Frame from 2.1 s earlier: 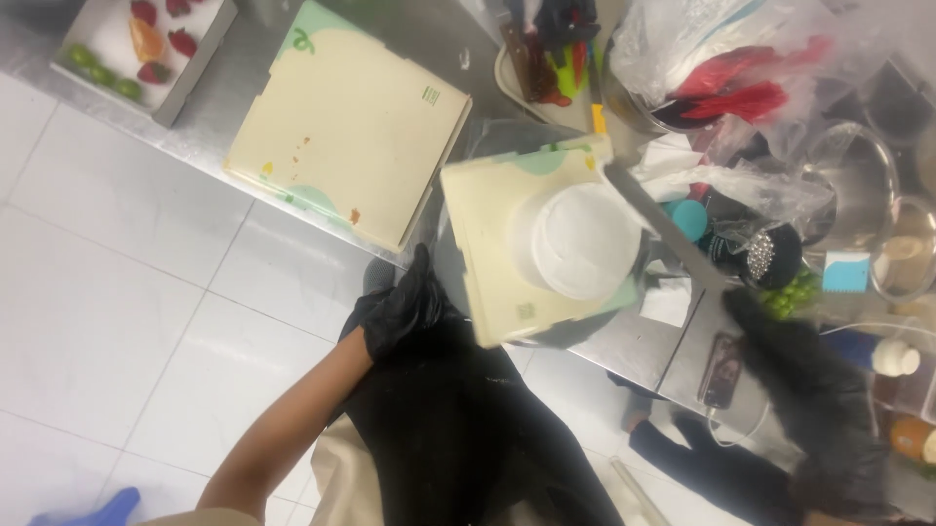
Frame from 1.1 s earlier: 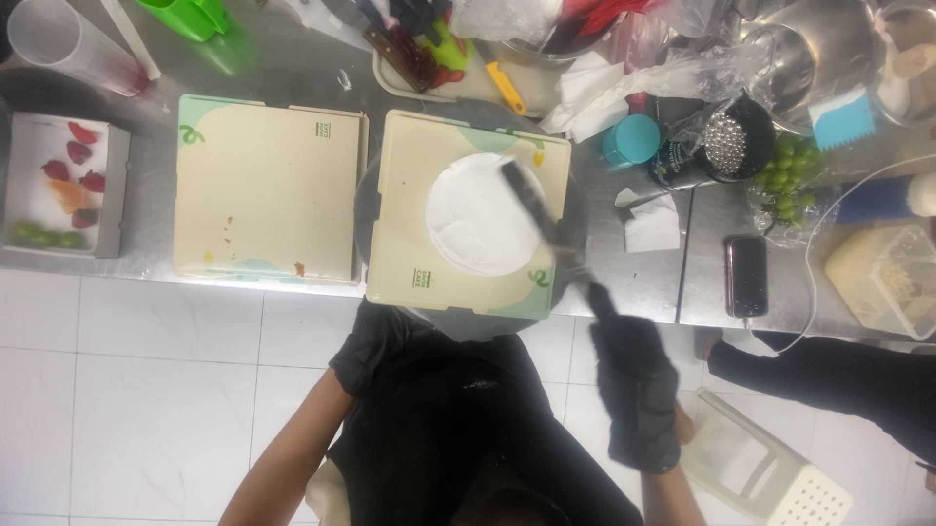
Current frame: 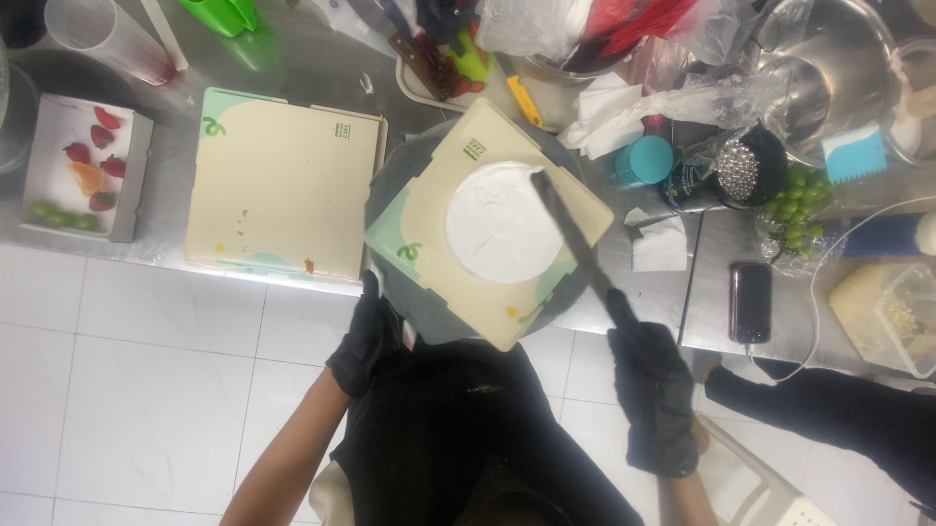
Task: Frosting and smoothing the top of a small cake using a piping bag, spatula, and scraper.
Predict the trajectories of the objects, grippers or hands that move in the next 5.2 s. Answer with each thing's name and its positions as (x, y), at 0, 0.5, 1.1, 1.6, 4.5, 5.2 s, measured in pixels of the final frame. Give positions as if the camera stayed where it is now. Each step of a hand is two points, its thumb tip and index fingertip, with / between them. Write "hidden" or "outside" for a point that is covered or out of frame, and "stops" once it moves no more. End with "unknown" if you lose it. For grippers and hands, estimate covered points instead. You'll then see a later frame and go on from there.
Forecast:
metal spatula with wooden handle: (588, 260) (575, 262) (543, 284) (548, 268) (832, 102) (832, 102)
white frosted cake on square board: (502, 222) (503, 227) (495, 227) (494, 227) (524, 163) (524, 163)
round grey turntable: (480, 229) (481, 232) (480, 229) (483, 231) (498, 185) (498, 185)
blue toothed comb scraper: (854, 153) (854, 153) (854, 153) (854, 153) (818, 147) (900, 108)
left hand: (363, 276)/(402, 289) (355, 269)/(399, 283) (369, 273)/(407, 275) (342, 264)/(401, 267) unknown
right hand: (634, 341)/(629, 338) (634, 337)/(628, 333) (601, 341)/(602, 331) (601, 338)/(604, 328) (838, 158)/(827, 161) outside

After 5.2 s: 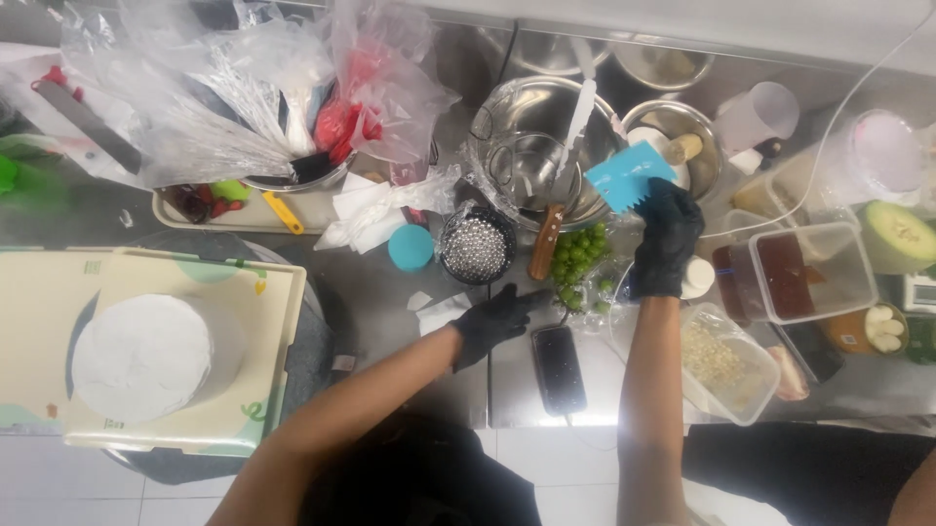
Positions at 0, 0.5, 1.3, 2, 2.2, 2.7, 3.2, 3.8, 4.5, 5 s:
white frosted cake on square board: (152, 357) (152, 357) (152, 357) (152, 357) (152, 357) (195, 355) (221, 342) (206, 343) (212, 347) (183, 356)
round grey turntable: (202, 357) (202, 357) (202, 357) (202, 357) (202, 357) (238, 348) (253, 340) (239, 347) (247, 341) (226, 352)
blue toothed comb scraper: (630, 175) (592, 161) (680, 237) (322, 366) (279, 355) (219, 371) (214, 390) (225, 388) (216, 391) (224, 388)
left hand: (538, 305)/(538, 292) (537, 251)/(544, 260) (535, 246)/(541, 259) (304, 474)/(317, 448) (162, 470)/(193, 452) (164, 450)/(221, 422) (179, 435)/(226, 405) (157, 428)/(206, 403) (176, 423)/(225, 397) (135, 434)/(196, 399)
right hand: (657, 195)/(655, 184) (599, 178)/(605, 180) (660, 265)/(660, 247) (385, 370)/(381, 360) (353, 369)/(351, 350) (290, 384)/(292, 379) (285, 401)/(288, 395) (292, 397)/(295, 386) (291, 399)/(292, 394) (295, 395)/(296, 387)

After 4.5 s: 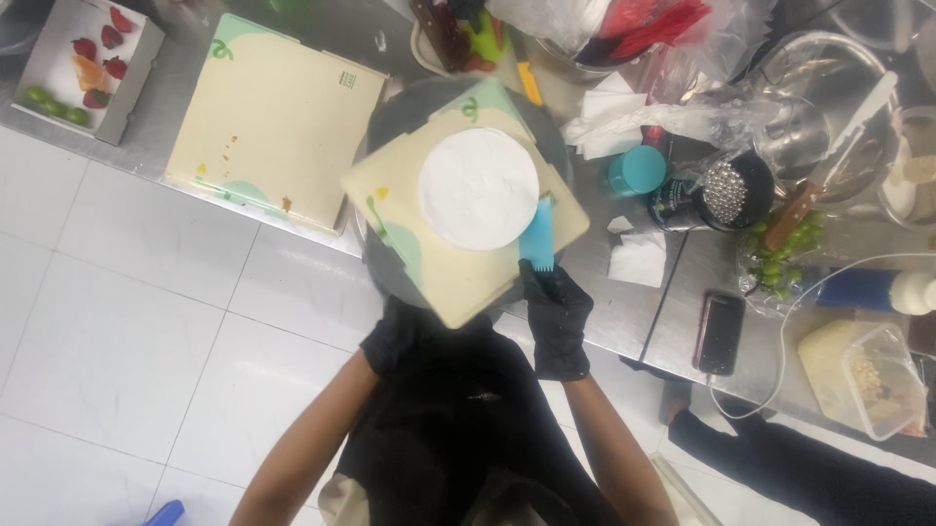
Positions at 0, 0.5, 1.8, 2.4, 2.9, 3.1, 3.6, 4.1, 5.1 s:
white frosted cake on square board: (477, 190) (477, 187) (479, 192) (487, 192) (491, 198) (476, 205) (503, 207) (504, 222) (488, 224)
round grey turntable: (465, 199) (463, 201) (468, 207) (472, 201) (479, 211) (469, 215) (479, 217) (481, 231) (482, 225)
blue toothed comb scraper: (537, 235) (539, 235) (540, 235) (544, 243) (554, 241) (552, 245) (581, 226) (691, 285) (468, 250)
left hand: (361, 249)/(402, 244) (341, 243)/(391, 234) (360, 252)/(398, 246) (343, 236)/(398, 225) (375, 259)/(409, 254) (418, 292)/(431, 281) (465, 308)/(478, 297) (375, 292)/(416, 278) (360, 265)/(389, 261)
right hand: (525, 272)/(526, 268) (527, 270)/(528, 263) (529, 271)/(530, 263) (531, 276)/(532, 271) (546, 275)/(545, 270) (549, 279)/(550, 270) (586, 265)/(588, 261) (753, 291)/(754, 279) (497, 233)/(513, 223)

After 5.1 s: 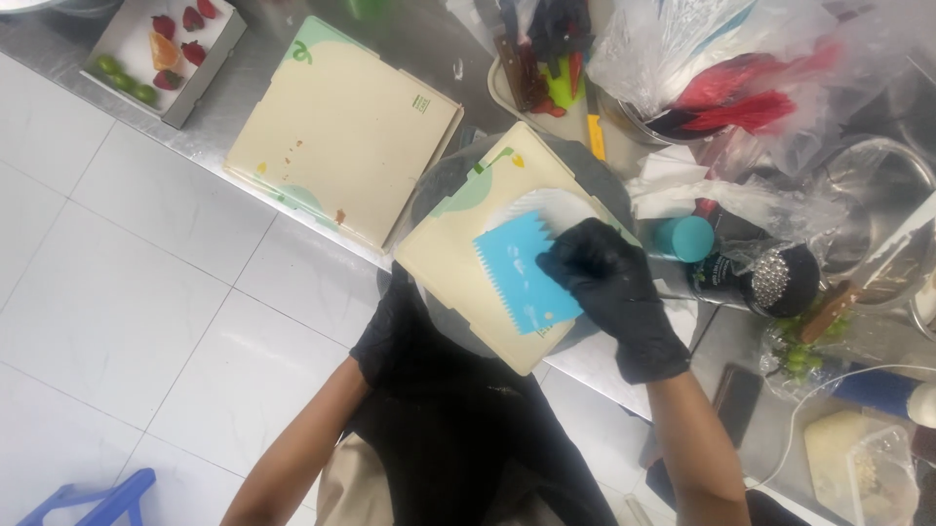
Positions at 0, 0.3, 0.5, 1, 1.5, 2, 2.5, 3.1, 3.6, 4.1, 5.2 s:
blue toothed comb scraper: (528, 272) (595, 239) (555, 244) (611, 224) (587, 238) (538, 254) (594, 222) (535, 255) (538, 240) (581, 233) (603, 295)
left hand: (395, 260)/(418, 259) (378, 257)/(405, 269) (388, 258)/(414, 267) (386, 266)/(422, 285) (368, 250)/(420, 261) (378, 256)/(413, 294) (378, 261)/(419, 278) (373, 239)/(426, 252) (380, 241)/(427, 268) (369, 233)/(425, 251) (348, 225)/(408, 227)
right hand: (559, 260)/(579, 254) (611, 236)/(631, 233) (576, 240)/(594, 237) (619, 225)/(638, 223) (604, 235)/(624, 232) (571, 245)/(589, 237) (605, 221)/(623, 217) (567, 246)/(589, 240) (560, 238)/(577, 236) (593, 231)/(612, 232) (631, 295)/(648, 291)

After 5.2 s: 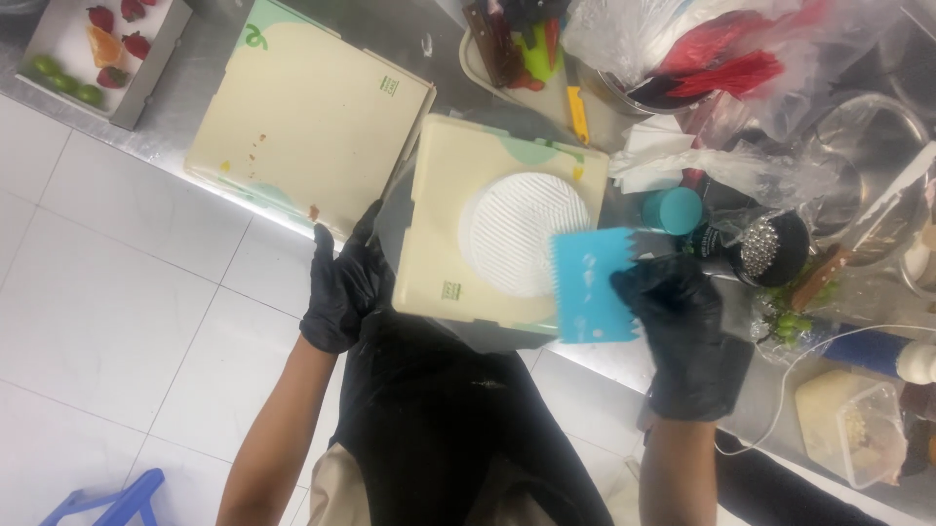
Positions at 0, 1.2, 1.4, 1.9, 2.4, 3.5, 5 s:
white frosted cake on square board: (521, 232) (521, 234) (522, 230) (522, 235) (530, 228) (513, 189) (513, 189)
round grey turntable: (491, 231) (499, 226) (500, 226) (500, 227) (507, 222) (490, 201) (490, 201)
blue toothed comb scraper: (595, 285) (562, 287) (559, 287) (560, 289) (561, 284) (814, 301) (856, 213)
black flat scraper: (651, 91) (651, 91) (651, 91) (651, 91) (651, 91) hidden (689, 97)
left hand: (321, 231)/(385, 227) (348, 234)/(404, 240) (350, 232)/(395, 228) (371, 252)/(401, 246) (331, 232)/(390, 228) (306, 243)/(375, 235) (362, 294)/(377, 277)
right hand: (624, 283)/(642, 279) (586, 287)/(596, 292) (584, 287)/(594, 289) (583, 289)/(593, 290) (583, 286)/(596, 289) (857, 318)/(869, 326) (703, 93)/(706, 83)

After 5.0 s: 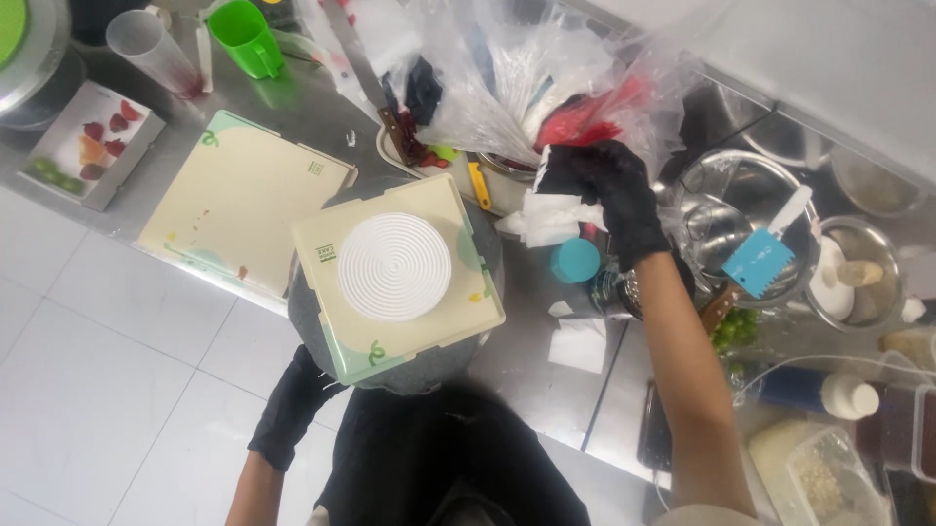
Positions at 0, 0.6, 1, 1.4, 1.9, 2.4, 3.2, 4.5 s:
black flat scraper: (563, 169) (656, 405) (658, 418) (648, 382) (614, 381) (588, 408) (647, 406) (555, 438)
white paper tissue: (578, 343) (578, 343) (624, 347) (654, 373) (610, 373) (636, 377) (643, 392) (607, 346)
left hand: (310, 355)/(333, 344) (565, 368)/(570, 340) (586, 339)/(577, 328) (593, 385)/(601, 371) (565, 391)/(563, 379) (577, 390)/(579, 384) (583, 408)/(587, 391) (577, 351)/(580, 324)
right hand: (579, 166)/(580, 159) (661, 416)/(651, 408) (641, 424)/(653, 406) (615, 389)/(618, 374) (583, 404)/(581, 397) (564, 430)/(557, 421) (604, 419)/(598, 409) (540, 460)/(546, 424)

